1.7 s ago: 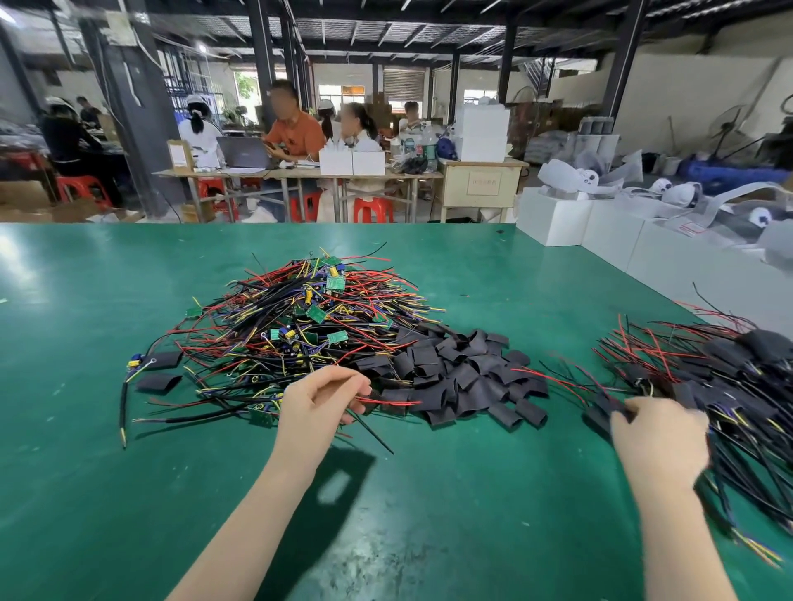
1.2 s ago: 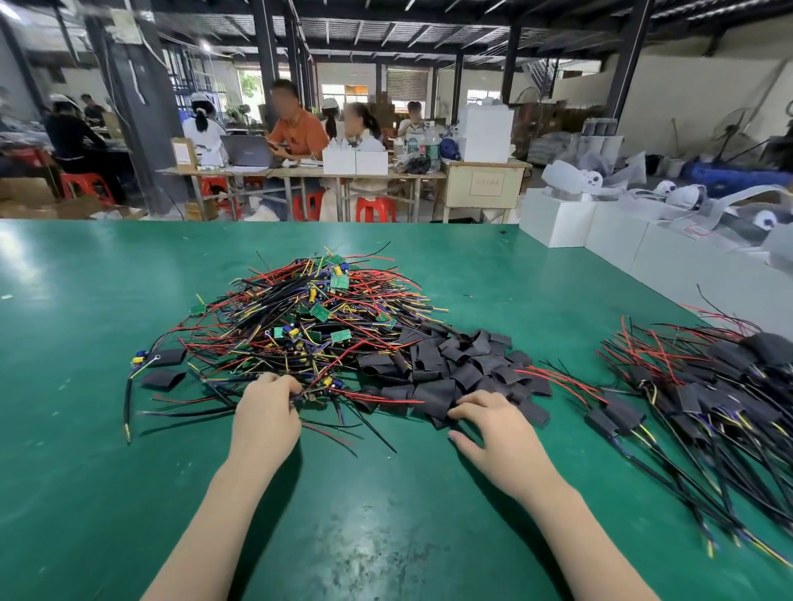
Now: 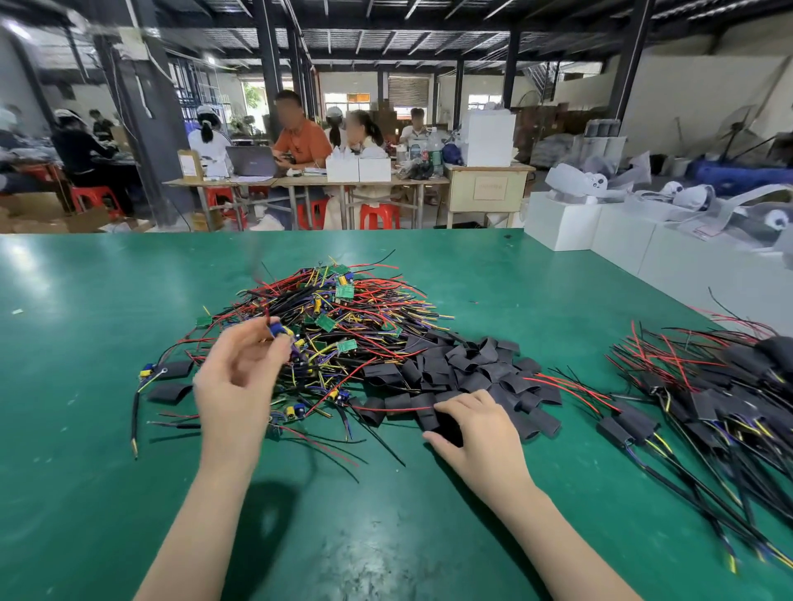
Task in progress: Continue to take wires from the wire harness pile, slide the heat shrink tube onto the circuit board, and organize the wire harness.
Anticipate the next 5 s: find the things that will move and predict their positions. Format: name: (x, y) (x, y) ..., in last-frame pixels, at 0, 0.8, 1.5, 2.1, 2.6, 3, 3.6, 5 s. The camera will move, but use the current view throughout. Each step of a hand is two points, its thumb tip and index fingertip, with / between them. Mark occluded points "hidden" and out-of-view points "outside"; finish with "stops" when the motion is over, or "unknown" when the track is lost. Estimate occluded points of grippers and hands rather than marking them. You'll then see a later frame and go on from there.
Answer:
wire harness with circuit board: (280, 332) (285, 345) (291, 344) (367, 381) (399, 409) (404, 412) (416, 425) (590, 424)
black heat shrink tube: (446, 424) (436, 425) (441, 419) (437, 418) (437, 423) (439, 421) (433, 430) (590, 424)
left hand: (279, 340)/(272, 323) (274, 349)/(282, 349) (279, 351)/(288, 346) (362, 397)/(366, 375) (400, 426)/(402, 399) (405, 429)/(407, 401) (402, 418)/(404, 411) (292, 398)/(303, 367)
right hand: (425, 436)/(434, 412) (421, 433)/(437, 413) (438, 433)/(433, 412) (438, 435)/(436, 408) (438, 437)/(434, 406) (441, 438)/(437, 406) (431, 443)/(426, 411) (472, 435)/(477, 417)

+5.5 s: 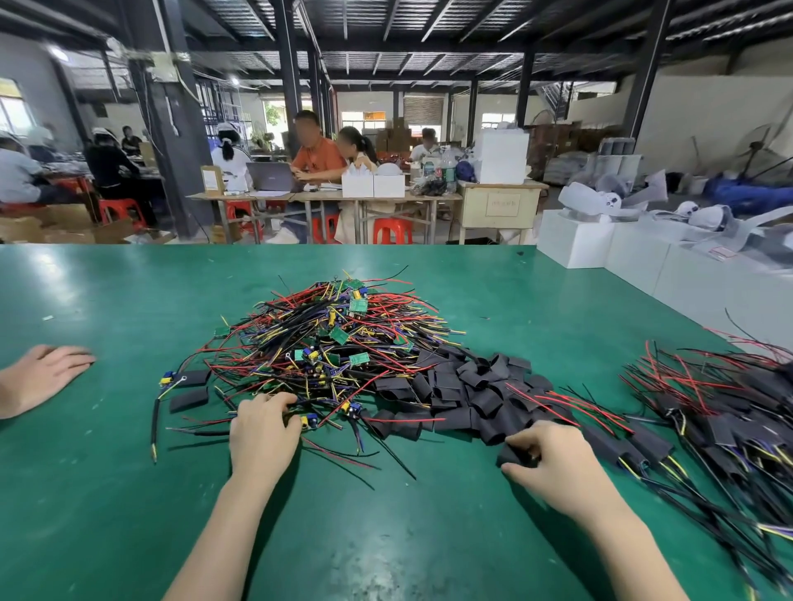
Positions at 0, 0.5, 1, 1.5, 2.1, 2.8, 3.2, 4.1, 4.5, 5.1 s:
wire harness with circuit board: hidden (283, 397) (296, 329) (291, 339) (322, 357) (301, 363) (296, 364) (392, 428) (417, 440) (424, 444)
black heat shrink tube: (512, 455) (512, 454) (507, 453) (500, 455) (493, 452) (376, 518) (371, 517) (439, 463) (442, 455) (440, 451)
left hand: (292, 410)/(292, 394) (290, 398)/(291, 391) (277, 384)/(277, 353) (292, 375)/(299, 350) (310, 360)/(321, 353) (294, 378)/(310, 364) (294, 380)/(302, 366) (396, 413)/(394, 418) (411, 429)/(404, 432) (418, 439)/(415, 435)
right hand: (502, 463)/(503, 445) (503, 461)/(514, 451) (494, 460)/(503, 447) (487, 463)/(493, 446) (480, 461)/(482, 442) (373, 536)/(376, 510) (363, 538)/(370, 513) (432, 476)/(435, 456) (429, 460)/(429, 437) (436, 469)/(422, 424)

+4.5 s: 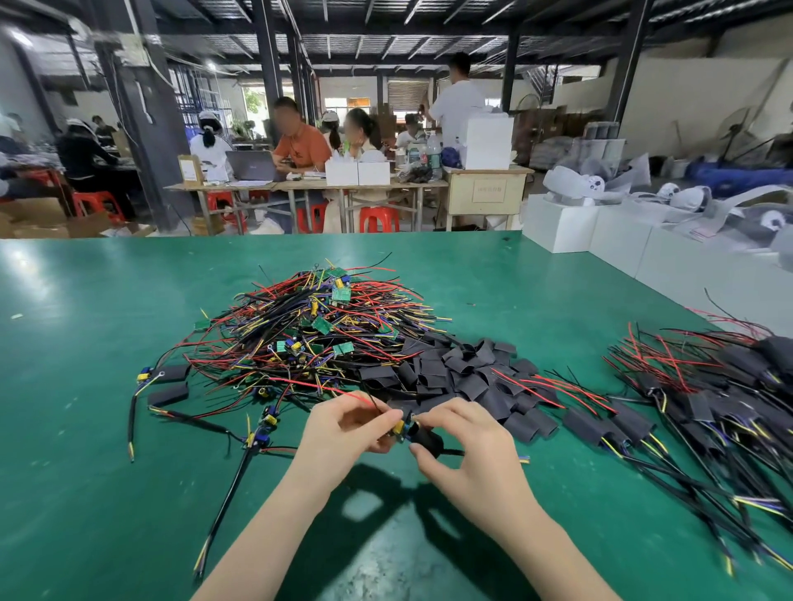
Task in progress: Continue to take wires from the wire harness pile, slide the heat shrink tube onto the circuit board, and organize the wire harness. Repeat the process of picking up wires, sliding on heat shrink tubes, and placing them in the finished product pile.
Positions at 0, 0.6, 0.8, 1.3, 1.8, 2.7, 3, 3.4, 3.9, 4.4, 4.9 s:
wire harness with circuit board: (401, 427) (409, 431) (413, 438) (410, 435) (411, 434) (413, 438) (415, 442) (419, 444) (473, 402) (546, 408) (618, 414)
black heat shrink tube: (426, 441) (425, 437) (426, 444) (424, 439) (424, 439) (424, 440) (424, 444) (426, 446) (473, 402) (546, 408) (618, 414)
left hand: (395, 417)/(388, 420) (402, 426)/(400, 423) (401, 433)/(401, 428) (404, 433)/(398, 423) (406, 440)/(390, 425) (396, 440)/(405, 425) (397, 443)/(401, 434) (401, 445)/(403, 439) (397, 431)/(401, 408) (257, 390)/(259, 381) (273, 424)/(268, 408)
right hand: (413, 447)/(413, 424) (421, 455)/(406, 411) (416, 458)/(403, 416) (412, 453)/(404, 412) (404, 456)/(404, 417) (408, 456)/(408, 421) (408, 456)/(408, 423) (409, 458)/(409, 426) (459, 418)/(465, 391) (541, 409)/(549, 384) (460, 434)/(470, 426)

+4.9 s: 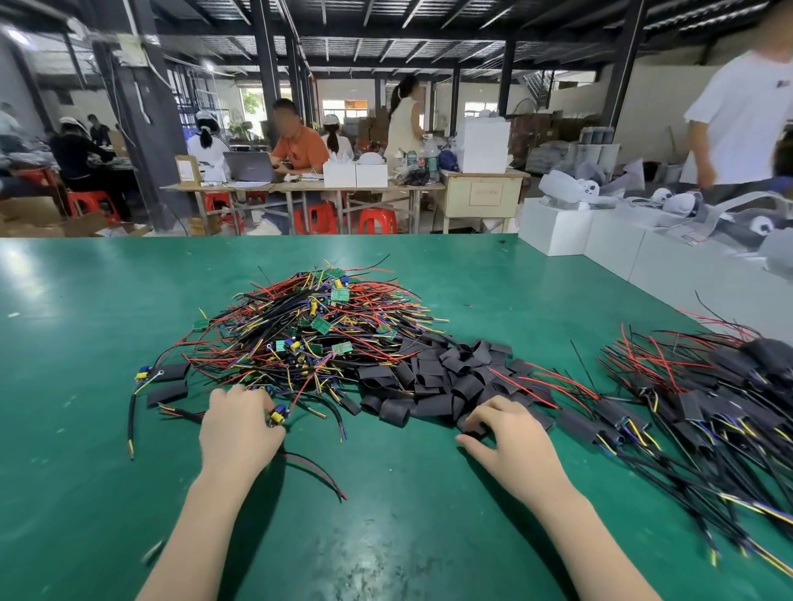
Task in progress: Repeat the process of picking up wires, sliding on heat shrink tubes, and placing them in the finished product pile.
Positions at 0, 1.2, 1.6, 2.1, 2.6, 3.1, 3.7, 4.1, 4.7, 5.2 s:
wire harness with circuit board: (278, 415) (284, 349) (323, 375) (372, 412) (397, 425) (405, 430) (404, 420) (409, 422) (448, 402) (522, 405)
black heat shrink tube: (473, 425) (436, 430) (435, 439) (431, 435) (419, 433) (418, 436) (417, 425) (412, 424) (448, 402) (521, 405)
left hand: (273, 423)/(268, 407) (292, 358)/(291, 355) (323, 367)/(333, 365) (368, 405)/(372, 403) (389, 419)/(392, 417) (397, 427)/(396, 420) (389, 421)/(396, 409) (410, 424)/(431, 426) (400, 418)/(419, 416) (267, 415)/(268, 402)
right hand: (457, 432)/(466, 424) (442, 447)/(432, 423) (441, 458)/(430, 438) (436, 453)/(425, 429) (419, 452)/(412, 422) (416, 450)/(411, 423) (419, 439)/(408, 403) (410, 436)/(407, 402) (443, 417)/(436, 385) (541, 405)/(567, 375)

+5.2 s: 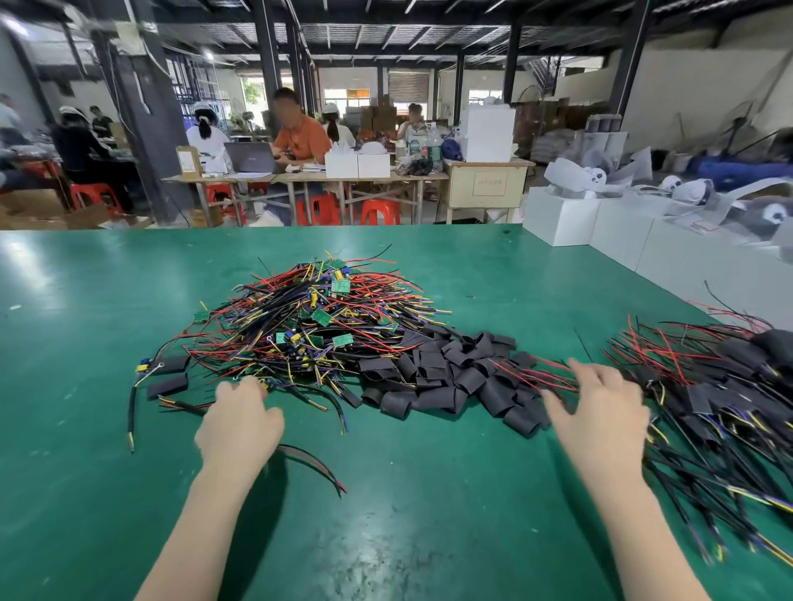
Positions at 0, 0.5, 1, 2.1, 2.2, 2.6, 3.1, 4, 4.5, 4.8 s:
wire harness with circuit board: (526, 399) (595, 402) stops
black heat shrink tube: (526, 399) (595, 402) stops
wire harness with circuit board: (267, 430) (275, 424) (329, 388) (272, 331) (265, 332) (261, 334) (267, 337) (405, 427) (407, 427) (410, 434)
black heat shrink tube: hidden (488, 405) (482, 423) (461, 402) (455, 404) (425, 426) (411, 438) (432, 434) (432, 434) (427, 441)
left hand: (267, 408)/(268, 395) (272, 431)/(283, 409) (338, 398)/(333, 385) (263, 329)/(282, 332) (253, 329)/(275, 331) (250, 331)/(273, 330) (251, 332)/(278, 330) (400, 421)/(394, 427) (392, 425)/(393, 417) (401, 442)/(408, 419)
right hand: (546, 398)/(572, 368) (475, 406)/(493, 397) (472, 428)/(481, 406) (451, 417)/(461, 368) (446, 420)/(455, 370) (423, 441)/(431, 408) (416, 451)/(420, 414) (429, 447)/(430, 419) (425, 448)/(430, 416) (421, 455)/(424, 424)

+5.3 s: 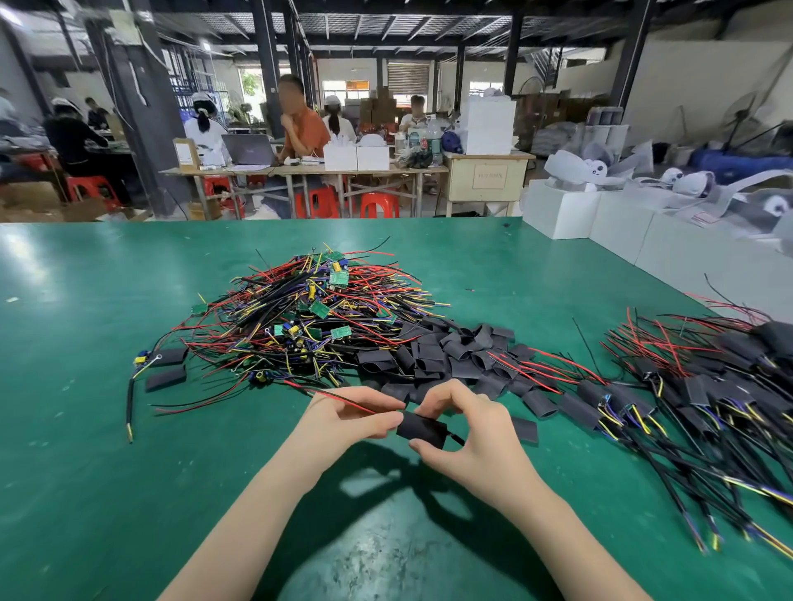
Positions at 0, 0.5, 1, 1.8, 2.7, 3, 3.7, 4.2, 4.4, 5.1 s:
wire harness with circuit board: (414, 426) (415, 426) (416, 430) (413, 433) (412, 431) (413, 420) (418, 431) (612, 384) (634, 390) (634, 390)
black heat shrink tube: (423, 430) (424, 429) (424, 433) (420, 437) (418, 433) (420, 422) (424, 433) (612, 384) (634, 390) (634, 390)
left hand: (399, 422)/(401, 411) (398, 426)/(400, 412) (397, 429)/(403, 417) (392, 434)/(394, 428) (389, 424)/(394, 413) (388, 416)/(394, 417) (398, 422)/(405, 418) (346, 398)/(358, 385) (307, 389)/(309, 359) (303, 373)/(298, 349)
right hand: (415, 445)/(424, 416) (414, 443)/(425, 415) (415, 447)/(422, 420) (406, 450)/(406, 428) (410, 456)/(412, 432) (418, 447)/(413, 414) (413, 450)/(410, 429) (592, 391)/(635, 367) (531, 393)/(544, 373) (505, 434)/(516, 425)

